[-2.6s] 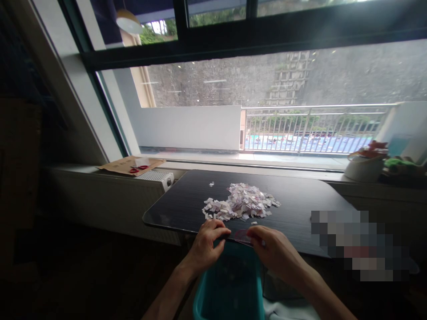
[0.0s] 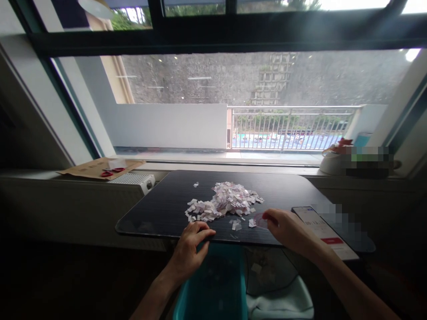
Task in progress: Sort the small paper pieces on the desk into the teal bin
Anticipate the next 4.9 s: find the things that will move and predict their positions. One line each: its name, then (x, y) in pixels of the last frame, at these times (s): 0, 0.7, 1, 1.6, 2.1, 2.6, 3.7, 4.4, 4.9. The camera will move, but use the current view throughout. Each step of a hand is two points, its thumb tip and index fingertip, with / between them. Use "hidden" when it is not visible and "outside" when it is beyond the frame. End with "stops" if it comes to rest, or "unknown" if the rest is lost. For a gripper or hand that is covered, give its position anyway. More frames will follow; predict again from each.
pink transparent protractor: (261, 220) (265, 223) (270, 222) (253, 217) (275, 222) (265, 223) (268, 235) (269, 239) (248, 225)
right hand: (269, 220)/(263, 222) (275, 222)/(270, 225) (279, 223)/(273, 225) (263, 219)/(258, 221) (284, 223)/(277, 224) (275, 224)/(266, 224) (278, 235)/(269, 236) (279, 236)/(269, 239) (257, 226)/(248, 226)

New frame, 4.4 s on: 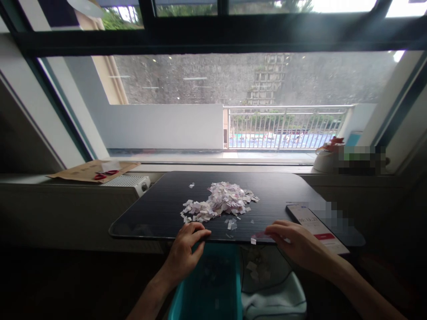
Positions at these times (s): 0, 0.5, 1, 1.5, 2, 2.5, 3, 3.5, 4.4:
pink transparent protractor: (263, 236) (242, 224) (239, 223) (237, 226) (251, 226) (259, 230) (253, 226) (229, 225) (239, 235)
right hand: (272, 233)/(263, 237) (251, 224)/(242, 225) (248, 223)/(240, 225) (245, 223)/(238, 226) (263, 225)/(254, 229) (268, 227)/(260, 230) (262, 227)/(254, 228) (237, 223)/(231, 223) (249, 239)/(243, 242)

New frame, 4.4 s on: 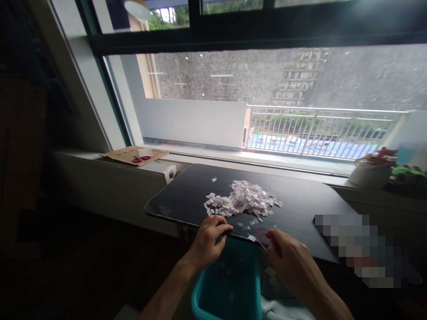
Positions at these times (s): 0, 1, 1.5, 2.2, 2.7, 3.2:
pink transparent protractor: (263, 236) (251, 223) (254, 229) (246, 224) (249, 227) (256, 231)
left hand: (224, 235)/(235, 230) (224, 235)/(234, 229) (225, 236)/(234, 229) (219, 236)/(228, 229) (210, 224)/(215, 218) (225, 217)/(231, 213)
right hand: (274, 243)/(267, 244) (260, 226)/(253, 226) (264, 231)/(256, 231) (256, 227)/(248, 226) (258, 231)/(250, 230) (268, 235)/(258, 233)

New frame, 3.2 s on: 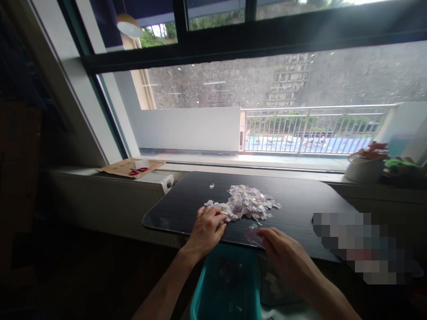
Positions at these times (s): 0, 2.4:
left hand: (224, 224)/(229, 219) (270, 310)/outside
right hand: (267, 239)/(257, 238) (276, 236)/(266, 233)

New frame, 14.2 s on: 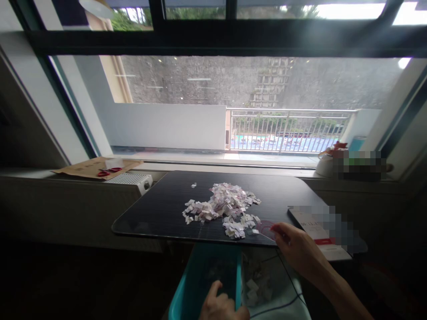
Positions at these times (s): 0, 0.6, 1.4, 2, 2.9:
pink transparent protractor: (267, 228) (271, 230) (254, 244) (246, 218) (255, 230)
teal plastic bin: (207, 285) (207, 287) (218, 286) (205, 284) (200, 287)
left hand: (243, 313)/(235, 317) (240, 314)/(235, 319) (254, 318)/(246, 315) (237, 311)/(229, 314) (231, 309)/(227, 314)
right hand: (275, 234)/(270, 234) (280, 235)/(274, 234) (263, 245)/(259, 248) (257, 219)/(251, 219) (266, 232)/(259, 233)

